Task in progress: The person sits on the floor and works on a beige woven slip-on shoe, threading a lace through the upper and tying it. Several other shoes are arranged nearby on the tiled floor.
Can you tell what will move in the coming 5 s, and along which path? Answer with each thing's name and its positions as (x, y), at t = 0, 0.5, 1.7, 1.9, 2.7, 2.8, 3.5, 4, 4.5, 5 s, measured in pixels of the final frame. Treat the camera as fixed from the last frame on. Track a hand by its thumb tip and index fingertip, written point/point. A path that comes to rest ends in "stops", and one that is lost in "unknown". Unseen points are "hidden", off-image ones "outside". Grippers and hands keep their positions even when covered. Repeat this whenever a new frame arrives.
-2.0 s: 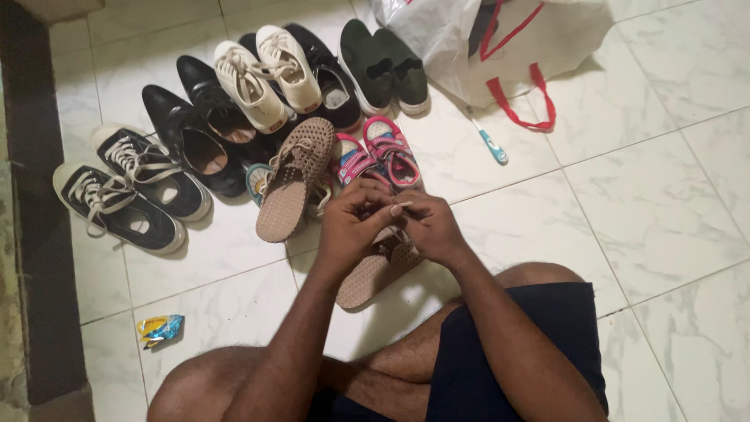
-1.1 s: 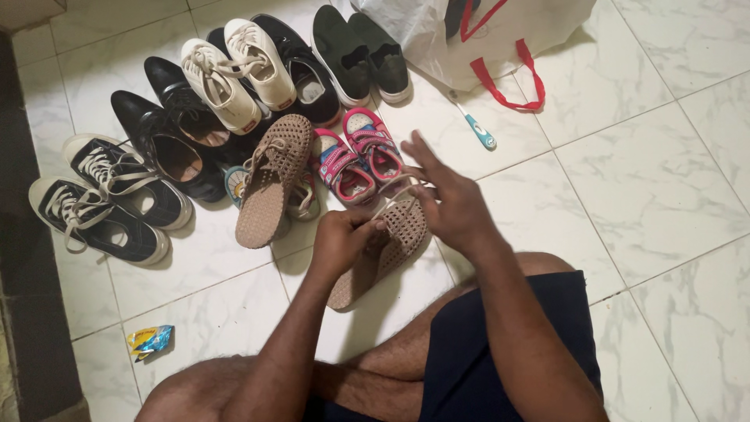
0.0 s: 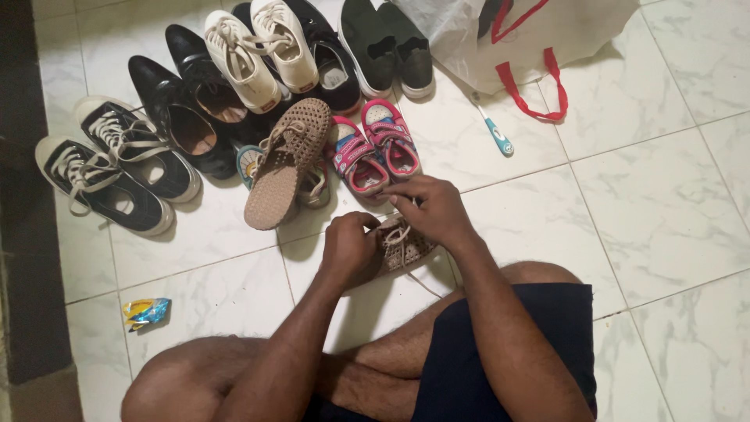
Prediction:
beige woven lace-up slip-on shoe: (387, 251) (383, 246) (380, 247) (378, 247) (377, 241) (373, 238) (356, 221) (363, 214) (367, 216) (370, 217)
left hand: (379, 234)/(378, 227) (371, 230)/(376, 227) (389, 228)/(381, 226) (392, 230)/(387, 231) (365, 225)/(369, 235) (353, 219)/(354, 235) (322, 170)/(330, 174) (368, 239)/(352, 229) (373, 237)/(359, 227) (348, 216)/(347, 213)
right hand: (394, 200)/(388, 190) (403, 214)/(393, 208) (398, 220)/(386, 212) (399, 221)/(387, 214) (403, 267)/(394, 210) (401, 264)/(393, 205) (397, 242)/(392, 178) (388, 238)/(394, 230) (369, 269)/(381, 256) (376, 275)/(375, 269)

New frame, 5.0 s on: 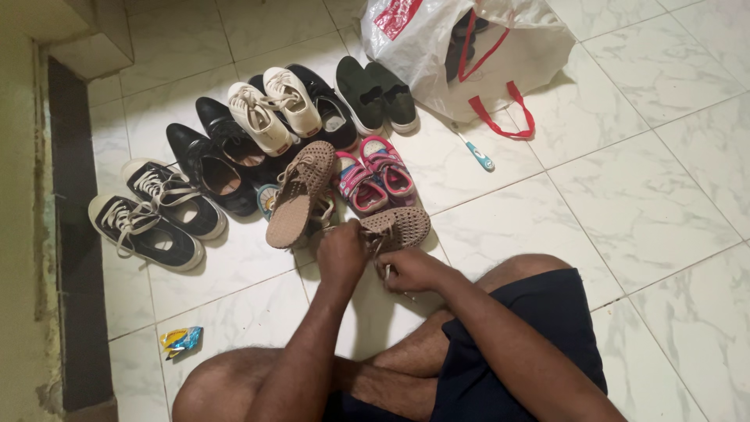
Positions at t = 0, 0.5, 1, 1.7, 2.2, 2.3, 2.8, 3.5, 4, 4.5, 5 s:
beige woven lace-up slip-on shoe: (377, 233) (375, 232) (375, 232) (376, 231) (378, 250) (379, 251) (379, 256) (378, 257) (363, 264) (375, 262) (376, 263)
left hand: (358, 234)/(357, 232) (365, 247)/(371, 241) (368, 240)/(367, 234) (375, 247)/(373, 238) (375, 242)/(373, 239) (376, 243)/(374, 239) (378, 251)/(380, 241) (385, 244)/(387, 250) (378, 245)/(381, 248) (384, 248)/(385, 251) (385, 250)/(385, 252)
right hand: (388, 286)/(387, 281) (389, 274)/(387, 269) (395, 258)/(399, 258) (393, 266)/(388, 259) (407, 231)/(407, 233) (406, 231)/(406, 233) (401, 245)/(402, 243) (397, 243)/(402, 245) (380, 250)/(380, 244) (391, 240)/(396, 237) (397, 240)/(395, 233)

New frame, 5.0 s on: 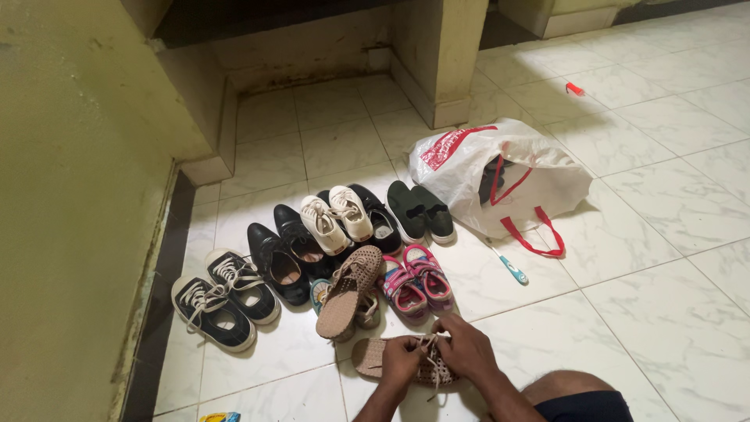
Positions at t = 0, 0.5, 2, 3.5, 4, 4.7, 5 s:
beige woven lace-up slip-on shoe: (416, 361) (416, 360) (420, 357) (427, 359) (426, 366) (437, 328) (446, 319)
left hand: (425, 349)/(425, 351) (425, 349)/(425, 354) (426, 364)/(427, 353) (423, 358)/(430, 352) (425, 357)/(425, 356) (422, 326)/(423, 316) (424, 316)/(426, 309)
right hand: (438, 338)/(436, 332) (438, 338)/(433, 333) (502, 291)/(501, 275) (434, 362)/(437, 355) (436, 343)/(442, 334) (484, 304)/(458, 294) (480, 314)/(445, 298)

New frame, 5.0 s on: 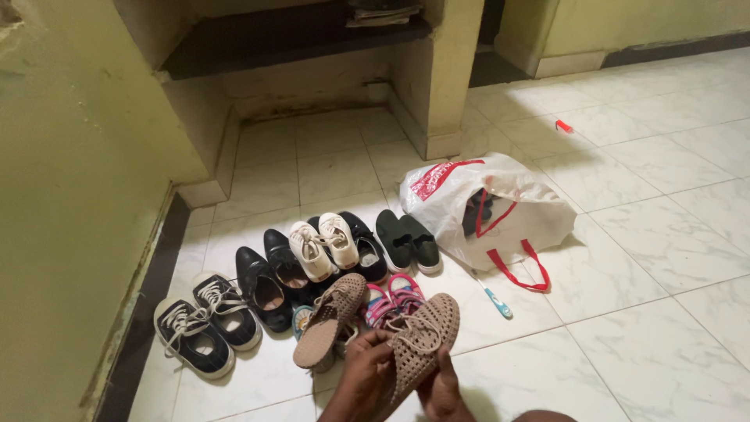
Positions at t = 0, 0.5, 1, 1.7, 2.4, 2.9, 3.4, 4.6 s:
beige woven lace-up slip-on shoe: (415, 352) (457, 338) (483, 338) (470, 348) (462, 343) (445, 334) (446, 332) (474, 338)
left hand: (392, 348)/(394, 341) (409, 354)/(407, 350) (380, 413)/(379, 404) (445, 357)/(432, 350) (425, 349)/(422, 347) (414, 346)/(415, 343) (413, 341)/(418, 345) (450, 381)/(439, 384)
right hand: (449, 347)/(417, 329) (507, 315)/(478, 290) (543, 318)/(481, 293) (527, 327)/(461, 296) (517, 338)/(461, 301) (487, 337)/(433, 321) (488, 341)/(435, 323) (509, 332)/(462, 300)

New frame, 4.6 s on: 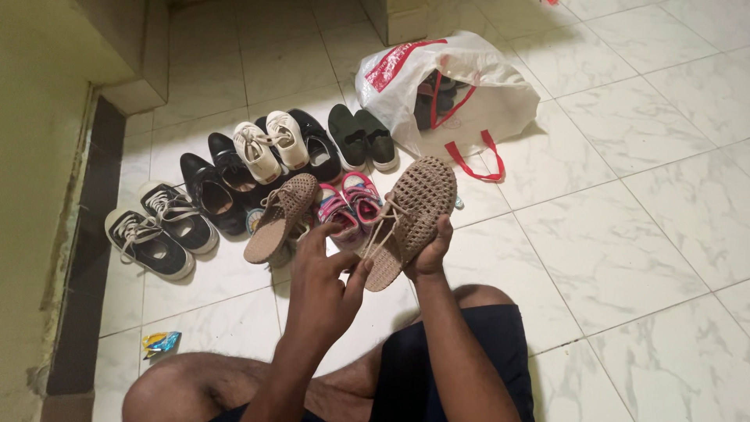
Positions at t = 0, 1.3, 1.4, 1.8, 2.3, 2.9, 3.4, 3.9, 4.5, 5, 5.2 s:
beige woven lace-up slip-on shoe: (407, 220) (348, 189) (347, 213) (331, 225) (324, 221) (306, 237) (310, 266) (339, 277) (333, 268) stops
left hand: (368, 259)/(358, 262) (311, 240)/(296, 254) (316, 244)/(307, 252) (299, 217)/(294, 230) (294, 212)/(291, 224) (324, 220)/(322, 224) (359, 238)/(357, 242) (348, 229)/(345, 242) (331, 223)/(330, 239) (295, 212)/(308, 226) (301, 221)/(304, 220)
right hand: (448, 215)/(408, 187) (391, 164)/(366, 163) (386, 178)/(354, 189) (357, 196)/(346, 204) (352, 198)/(340, 208) (363, 216)/(366, 205) (353, 236)/(348, 232) (355, 239)/(351, 238) (356, 268)/(357, 257) (347, 259)/(348, 260) (348, 247)/(342, 254)

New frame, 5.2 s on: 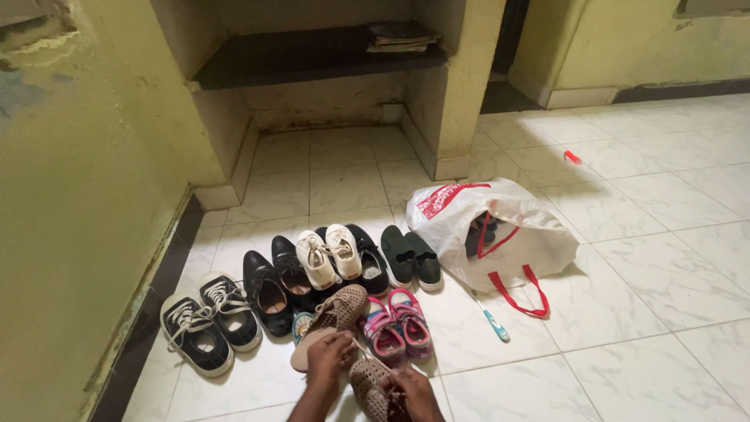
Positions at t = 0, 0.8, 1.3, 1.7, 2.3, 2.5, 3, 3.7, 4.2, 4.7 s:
beige woven lace-up slip-on shoe: (377, 393) (395, 409) (395, 410) (394, 411) (393, 419) (388, 419) outside (394, 419) (383, 409) (387, 407)
left hand: (348, 333)/(351, 333) (389, 399)/(386, 398) (370, 394)/(368, 393) (364, 407)/(364, 403) (381, 390)/(383, 403) (380, 392)/(376, 406) (376, 395)/(374, 397) outside/(376, 421) (363, 400)/(361, 403) (386, 405)/(381, 404)
right hand: (391, 367)/(384, 374) (411, 361)/(401, 366) (415, 357)/(407, 362) (428, 356)/(419, 362) (414, 359)/(408, 364) (421, 358)/(413, 359) (413, 359)/(404, 364) (423, 359)/(413, 359) (403, 381)/(395, 390) (418, 366)/(408, 372)

